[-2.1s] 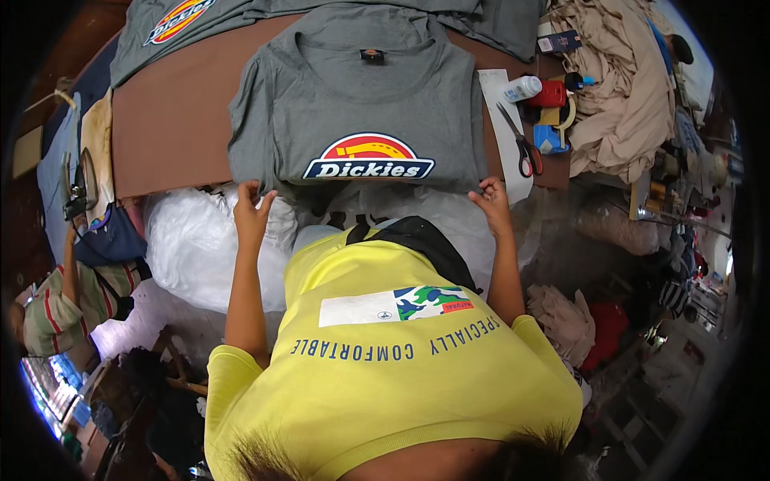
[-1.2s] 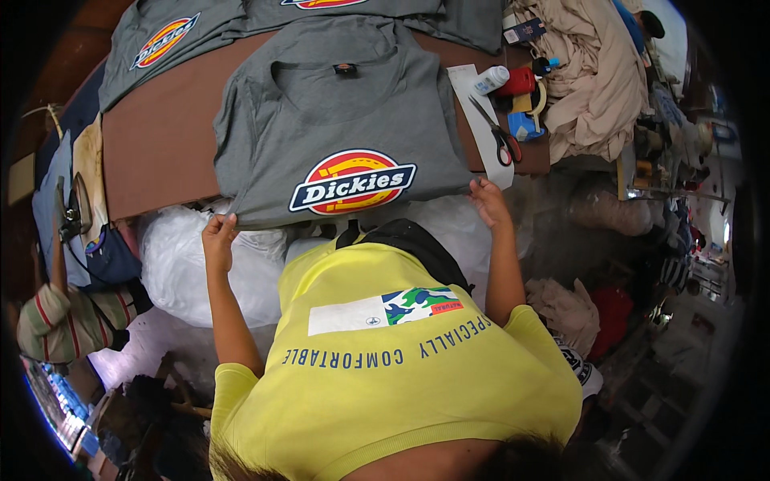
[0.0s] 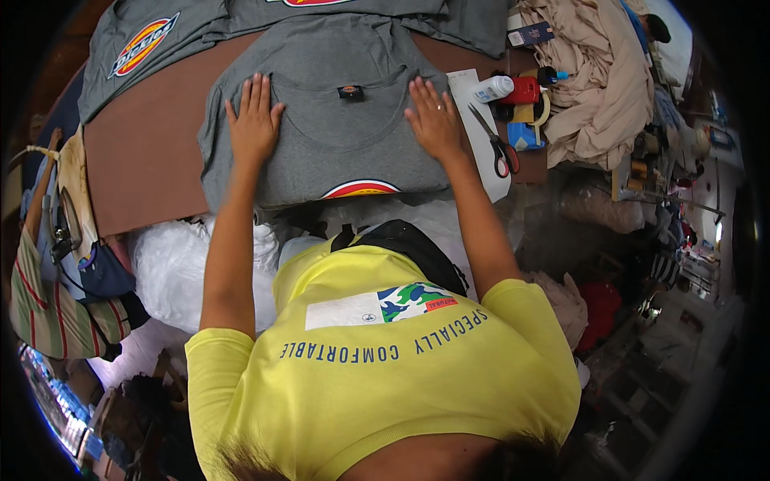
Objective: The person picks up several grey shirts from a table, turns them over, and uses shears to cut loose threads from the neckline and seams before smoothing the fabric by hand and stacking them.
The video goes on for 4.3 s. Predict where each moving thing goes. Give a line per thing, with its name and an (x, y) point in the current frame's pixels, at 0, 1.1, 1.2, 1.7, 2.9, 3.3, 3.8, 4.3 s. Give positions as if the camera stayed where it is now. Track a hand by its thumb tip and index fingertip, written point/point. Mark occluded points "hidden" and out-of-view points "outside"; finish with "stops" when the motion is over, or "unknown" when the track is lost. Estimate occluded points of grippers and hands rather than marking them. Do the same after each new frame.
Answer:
left hand: (282, 104)/(267, 79) (430, 200)/(443, 167) (430, 200)/(443, 167) (282, 85)/(273, 73) (272, 71)/(258, 64) (272, 67)/(254, 67) (251, 90)/(236, 88) (241, 71)/(266, 79)
right hand: (407, 113)/(414, 85) (407, 52)/(415, 52) (407, 53)/(417, 53) (402, 60)/(418, 51) (368, 88)/(371, 79) (414, 62)/(425, 56) (439, 85)/(447, 83) (447, 59)/(421, 70)

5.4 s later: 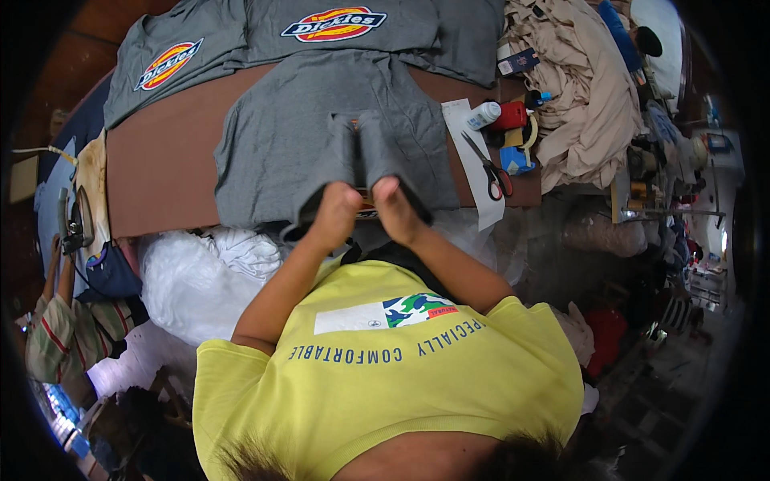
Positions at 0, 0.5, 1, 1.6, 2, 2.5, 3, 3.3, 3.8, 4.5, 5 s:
grey T-shirt with Dickies logo: (361, 168) (359, 186) (361, 190) (379, 182) (357, 184) (348, 188) (344, 219) (358, 176) (355, 196) (349, 183) (347, 160)
left hand: (343, 188)/(347, 177) (370, 238)/(378, 181) (321, 174)/(334, 208) (314, 172)/(311, 199) (275, 156)/(299, 168) (260, 179)/(278, 167) (190, 172)/(207, 162) (335, 202)/(341, 203) (372, 268)/(366, 190) (217, 104)/(232, 100) (241, 118)/(236, 110)
right hand: (393, 181)/(372, 186) (381, 231)/(354, 226) (413, 132)/(394, 147) (342, 132)/(349, 151) (436, 134)/(437, 136) (420, 139)/(406, 132) (494, 133)/(469, 128) (398, 189)/(374, 191) (373, 255)/(358, 192) (474, 90)/(458, 88) (437, 95)/(442, 92)

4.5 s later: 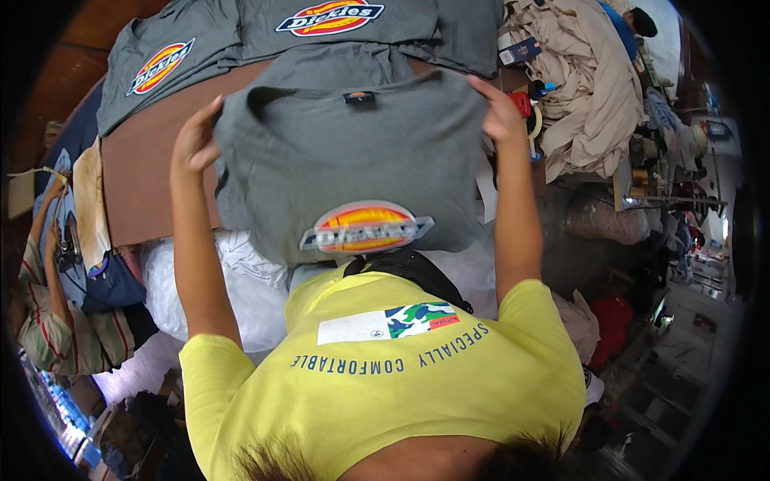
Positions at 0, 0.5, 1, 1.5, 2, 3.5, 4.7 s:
grey T-shirt with Dickies logo: (355, 180) (351, 157) (352, 159) (352, 161) (355, 158) (353, 160) (358, 152)
left hand: (215, 103)/(231, 98) (241, 117)/(235, 109) (297, 128)/(283, 99) (417, 197)/(429, 159) (431, 223)/(445, 187) (275, 78)/(266, 79) (369, 167)/(378, 148)
right hand: (479, 84)/(463, 81) (441, 89)/(445, 86) (397, 125)/(400, 97) (410, 82)/(415, 74) (410, 56)/(412, 58) (411, 72)/(414, 71) (426, 75)/(434, 70)

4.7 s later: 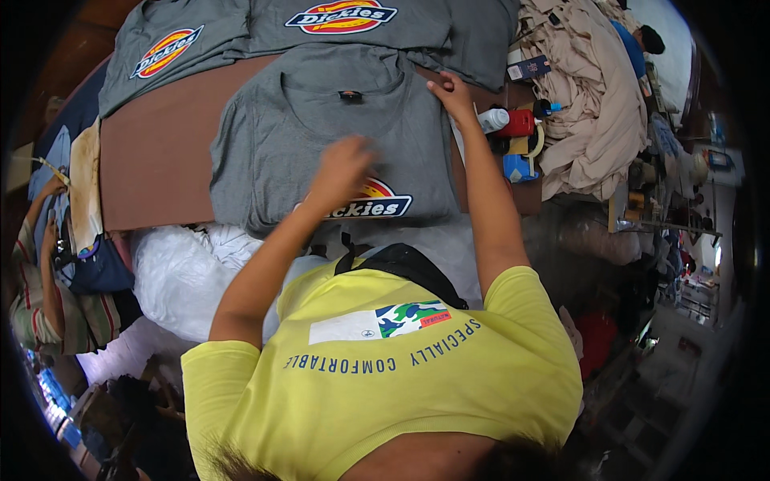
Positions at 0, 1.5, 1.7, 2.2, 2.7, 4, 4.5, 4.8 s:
grey T-shirt with Dickies logo: (355, 154) (349, 152) (349, 152) (349, 156) (348, 162) stops
left hand: (364, 172)/(375, 154) (278, 72)/(266, 66) (266, 92)/(250, 86) (253, 233)/(238, 226) (240, 235)/(238, 232) (278, 127)/(274, 103) (278, 82)/(262, 81) (275, 88)/(254, 94)
right hand: (430, 82)/(439, 77) (402, 65)/(411, 64) (412, 88)/(419, 79) (453, 224)/(462, 216) (462, 219)/(467, 213) (390, 163)/(393, 136) (402, 124)/(407, 100) (407, 113)/(411, 92)

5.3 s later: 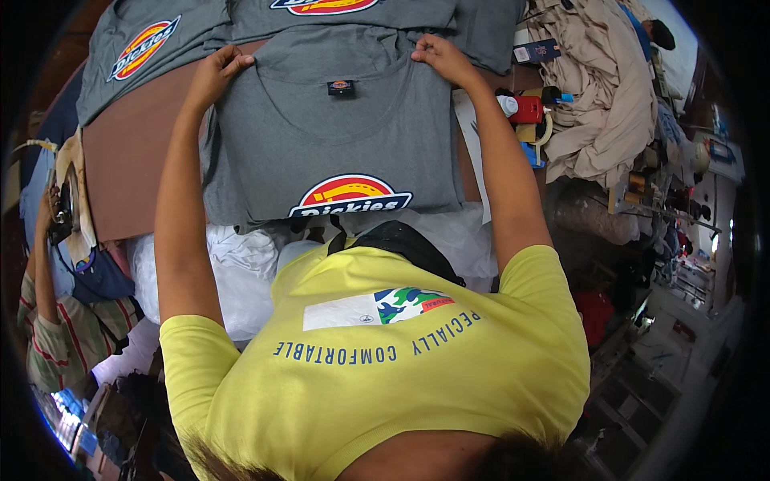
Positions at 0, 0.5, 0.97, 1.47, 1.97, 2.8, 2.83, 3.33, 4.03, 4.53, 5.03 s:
grey T-shirt with Dickies logo: (344, 149) (343, 143) (336, 116) (346, 146) outside (330, 63) (327, 67) (221, 210) (124, 202) (143, 177) (143, 177)
grey T-shirt with plain side showing: (330, 53) (330, 53) (330, 53) (330, 53) (330, 53) (330, 53) (330, 53) (330, 53) (330, 53) (312, 132) (336, 138)
left hand: (251, 58)/(238, 67) (253, 52)/(238, 61) (219, 3)/(204, 12) (77, 114)/(91, 51) unknown
right hand: (411, 55)/(420, 55) (412, 48)/(418, 46) outside (586, 25)/(569, 4) (717, 197)/(719, 174) (458, 115)/(446, 107) (449, 135)/(442, 120) outside (152, 35)/(147, 23) (427, 93)/(427, 80) (433, 108)/(448, 93)

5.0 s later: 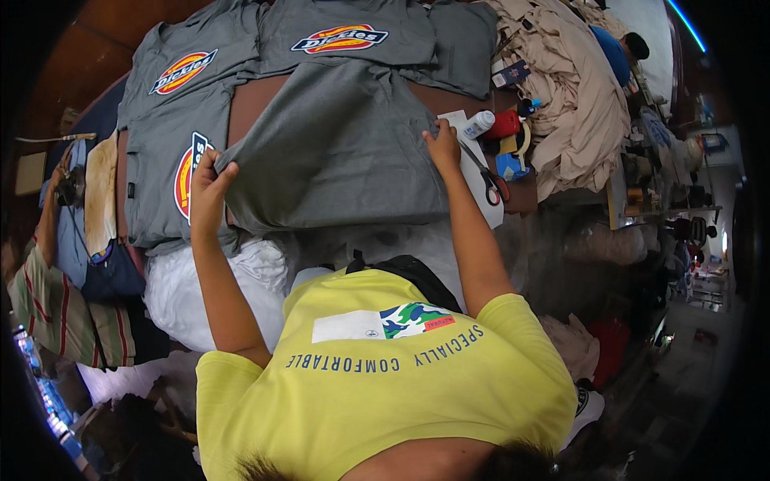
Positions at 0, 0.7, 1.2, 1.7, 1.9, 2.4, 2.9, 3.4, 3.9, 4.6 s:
grey T-shirt with plain side showing: (343, 150) (335, 161) (335, 130) (335, 137) (337, 141) (343, 142) (344, 142) (326, 142) (325, 110) (337, 107)
left hand: (237, 160)/(229, 164) (119, 111)/(117, 107) (248, 188)/(241, 173) (230, 205)/(226, 196) (313, 221)/(324, 205) (324, 223)/(318, 192) (235, 208)/(229, 191) (218, 205)/(215, 197) (213, 164)/(213, 159) (308, 183)/(296, 156)
right hand: (426, 135)/(438, 121) (553, 96)/(548, 91) (443, 183)/(442, 169) (455, 205)/(451, 188) (408, 223)/(395, 206) (414, 220)/(414, 195) (456, 207)/(465, 190) (458, 201)/(455, 190) (453, 140)/(456, 136) (388, 180)/(390, 156)

